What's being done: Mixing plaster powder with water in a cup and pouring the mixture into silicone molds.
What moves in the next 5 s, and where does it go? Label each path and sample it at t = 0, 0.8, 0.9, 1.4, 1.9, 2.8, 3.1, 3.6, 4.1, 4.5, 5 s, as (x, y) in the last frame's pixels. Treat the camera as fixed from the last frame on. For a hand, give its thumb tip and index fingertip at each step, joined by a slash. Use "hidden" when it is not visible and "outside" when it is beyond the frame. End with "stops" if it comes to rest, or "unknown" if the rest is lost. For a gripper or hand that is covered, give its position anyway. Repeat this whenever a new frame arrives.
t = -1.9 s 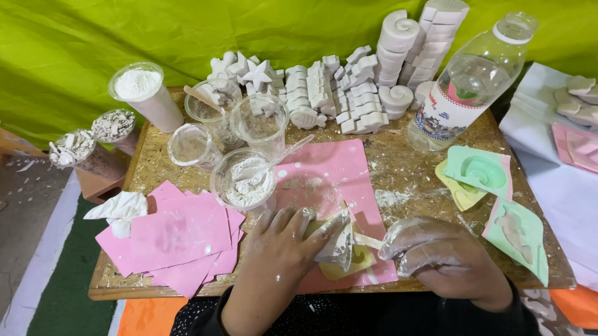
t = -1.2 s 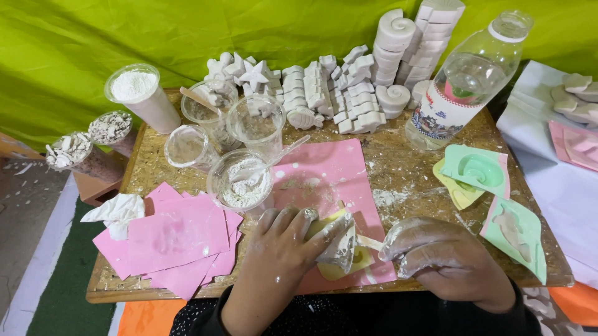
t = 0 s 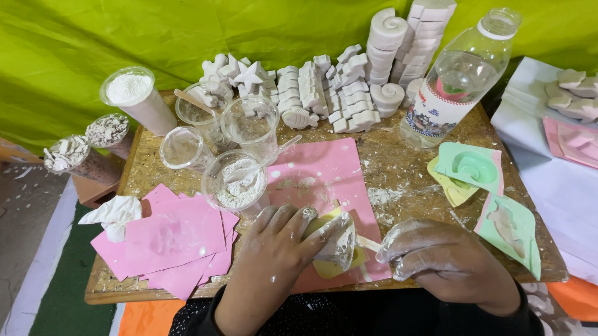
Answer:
plaster-coated clear mixing cup: (334, 242) (336, 240) (337, 239) (338, 240) (334, 244) (327, 236) (324, 233) (304, 208) (300, 192) (299, 201) (298, 200)
plaster-coated stirring stick: (366, 243) (370, 242) (370, 243) (370, 242) (373, 245) (371, 246) (360, 235) (334, 209) (321, 188) (322, 197) (320, 197)
left hand: (313, 241)/(338, 220) (310, 240)/(343, 216) (312, 241)/(343, 217) (310, 242)/(343, 219) (313, 256)/(346, 217) (309, 246)/(328, 212) (308, 249)/(320, 205) (320, 233)/(307, 186) (312, 212)/(311, 192) (320, 224)/(310, 195) (300, 260)/(281, 236)
right hand: (404, 271)/(402, 275) (410, 263)/(403, 271) (410, 265)/(403, 274) (411, 259)/(404, 273) (420, 276)/(412, 275) (432, 279)/(419, 272) (414, 270)/(408, 269) (382, 211)/(382, 182) (352, 231)/(350, 209) (356, 231)/(359, 193) (357, 232)/(340, 216)

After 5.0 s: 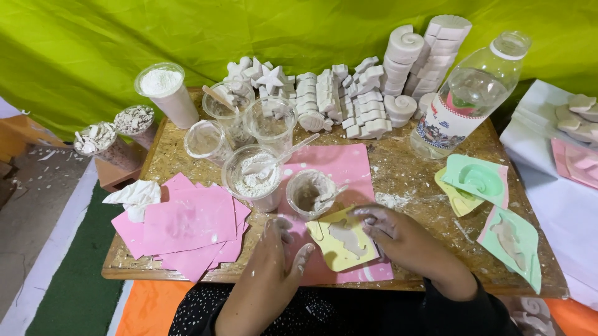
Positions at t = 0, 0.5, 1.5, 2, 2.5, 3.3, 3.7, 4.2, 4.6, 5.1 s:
plaster-coated clear mixing cup: (311, 196) (311, 196) (311, 196) (311, 196) (311, 196) (311, 196) (311, 196) (311, 196) (312, 198) (319, 214)
plaster-coated stirring stick: (333, 194) (333, 194) (333, 194) (333, 194) (333, 194) (333, 194) (333, 194) (333, 194) (335, 205) (342, 217)
yellow silicone dolphin mold: (343, 240) (341, 240) (347, 239) (385, 227) (423, 212) (423, 211) (416, 210) stops
left hand: (309, 251)/(292, 228) (326, 261)/(316, 254) (334, 259)/(326, 258) (364, 245)/(363, 244) (395, 224)/(397, 225) (398, 219)/(394, 223) (400, 236)/(400, 234) (321, 224)/(287, 210) (332, 222)/(309, 197) (322, 232)/(313, 197)
right hand: (364, 230)/(348, 215) (372, 230)/(356, 227) (364, 230)/(366, 206) (402, 216)/(409, 191) (440, 206)/(447, 187) (459, 210)/(457, 200) (450, 212)/(458, 206) (365, 219)/(366, 194) (337, 217)/(336, 202) (352, 228)/(349, 214)

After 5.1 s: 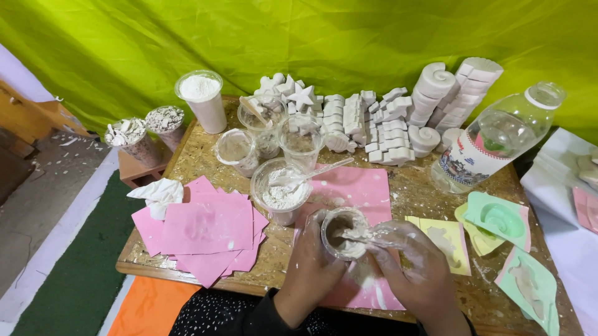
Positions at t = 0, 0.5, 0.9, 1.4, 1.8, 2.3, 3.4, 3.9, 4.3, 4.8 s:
plaster-coated clear mixing cup: (345, 234) (350, 243) (351, 240) (337, 228) (333, 226) (329, 226) stops
plaster-coated stirring stick: (364, 240) (368, 265) (373, 267) (361, 243) (361, 240) (357, 238) (356, 233) (357, 238) stops
clear plastic spoon: (319, 172) (319, 172) (319, 172) (319, 172) (308, 175) (308, 183) (355, 177) (352, 195) (304, 179) (306, 181)
left hand: (346, 253)/(341, 217) (346, 259)/(355, 239) (346, 261)/(349, 220) (346, 249)/(334, 206) (338, 245)/(329, 212) (333, 249)/(312, 204) (341, 245)/(316, 206) (339, 246)/(315, 207) (331, 254)/(307, 205) (328, 254)/(311, 205)
right hand: (376, 252)/(374, 238) (382, 268)/(360, 256) (388, 253)/(382, 238) (381, 220)/(384, 201) (328, 166)/(327, 157) (325, 181)/(320, 179) (401, 145)/(396, 157) (403, 186)/(390, 189) (347, 191)/(325, 177) (334, 165)/(324, 178)

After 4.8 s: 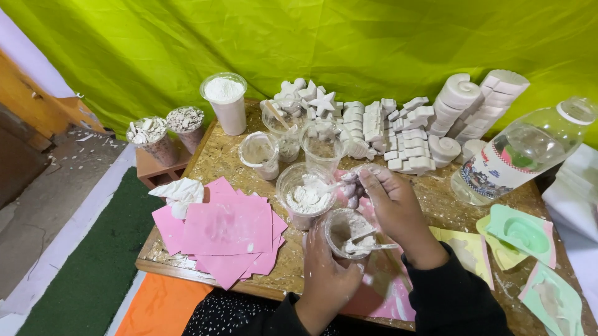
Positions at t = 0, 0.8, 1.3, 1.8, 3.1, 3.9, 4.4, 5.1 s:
plaster-coated clear mixing cup: (349, 235) (347, 235) (349, 236) (348, 236) (349, 238) (356, 247) (360, 248) (346, 244)
plaster-coated stirring stick: (378, 246) (376, 246) (378, 248) (375, 248) (375, 251) (382, 267) (388, 271) (375, 271)
clear plastic spoon: (333, 187) (371, 220) (326, 187) (334, 183) (337, 173) stops
clear plastic water bottle: (519, 153) (519, 153) (519, 153) (519, 153) (519, 153) (508, 151) (478, 147) (405, 176)
left hand: (351, 261)/(335, 211) (352, 262)/(339, 217) (351, 264)/(332, 211) (357, 256)/(335, 214) (362, 258)/(338, 213) (375, 266)/(365, 229) (383, 272)/(359, 216) (371, 267)/(352, 208)
right hand: (363, 172)/(350, 184) (407, 197)/(395, 209) (357, 205)/(347, 188) (378, 164)/(361, 184) (379, 174)/(371, 148) (475, 151)/(563, 143) (435, 166)/(513, 123) (389, 200)/(433, 159)

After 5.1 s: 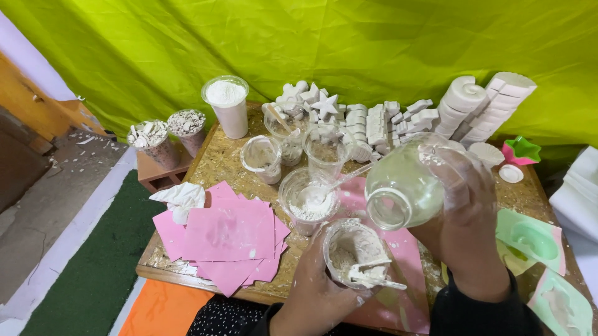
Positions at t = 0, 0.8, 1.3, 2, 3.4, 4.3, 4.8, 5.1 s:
plaster-coated clear mixing cup: (355, 255) (346, 258) (347, 257) (349, 255) (368, 250) (366, 253) (371, 260) (372, 264)
plaster-coated stirring stick: (386, 283) (378, 292) (378, 291) (379, 288) hidden (377, 254) (369, 246) (371, 249)
clear plastic water bottle: (413, 182) (406, 180) (406, 179) (407, 178) (503, 165) stops
left hand: (381, 279)/(360, 216) (372, 278)/(349, 215) (373, 276)/(347, 214) (374, 275)/(346, 208) (374, 271)/(380, 264) (349, 261)/(357, 257) (351, 266)/(361, 225) (392, 289)/(369, 266)
right hand: (396, 206)/(443, 165) (403, 200)/(424, 180) (411, 199)/(417, 177) (408, 201)/(417, 178) (485, 155)/outside (376, 250)/(369, 237) (382, 248)/(375, 235) (380, 258)/(368, 246)

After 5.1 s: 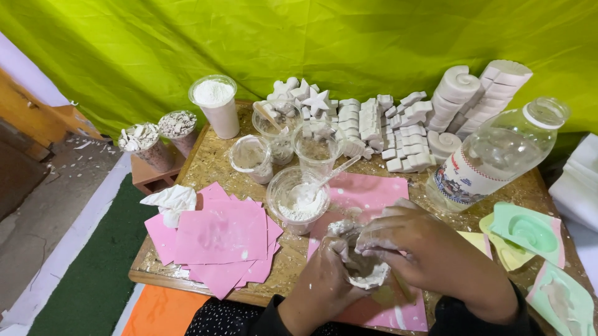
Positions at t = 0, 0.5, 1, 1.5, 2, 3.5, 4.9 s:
plaster-coated clear mixing cup: (363, 261) (362, 264) (363, 265) (367, 266) (365, 267) (365, 257) (356, 249)
plaster-coated stirring stick: (360, 247) (363, 252) (366, 257) (368, 252) hidden (381, 246) (369, 243)
clear plastic water bottle: (493, 157) (493, 157) (493, 157) (493, 157) (493, 157) (478, 159) (434, 177)
left hand: (383, 286)/(360, 263) (389, 282)/(361, 259) (386, 281)/(358, 244) (386, 277)/(358, 246) (383, 285)/(350, 253) (388, 285)/(373, 240) (383, 276)/(360, 222)
right hand: (370, 255)/(358, 243) (362, 256)/(353, 247) (371, 256)/(361, 248) (384, 248)/(375, 239) (370, 254)/(362, 243) (441, 171)/(512, 137) (448, 198)/(447, 168)

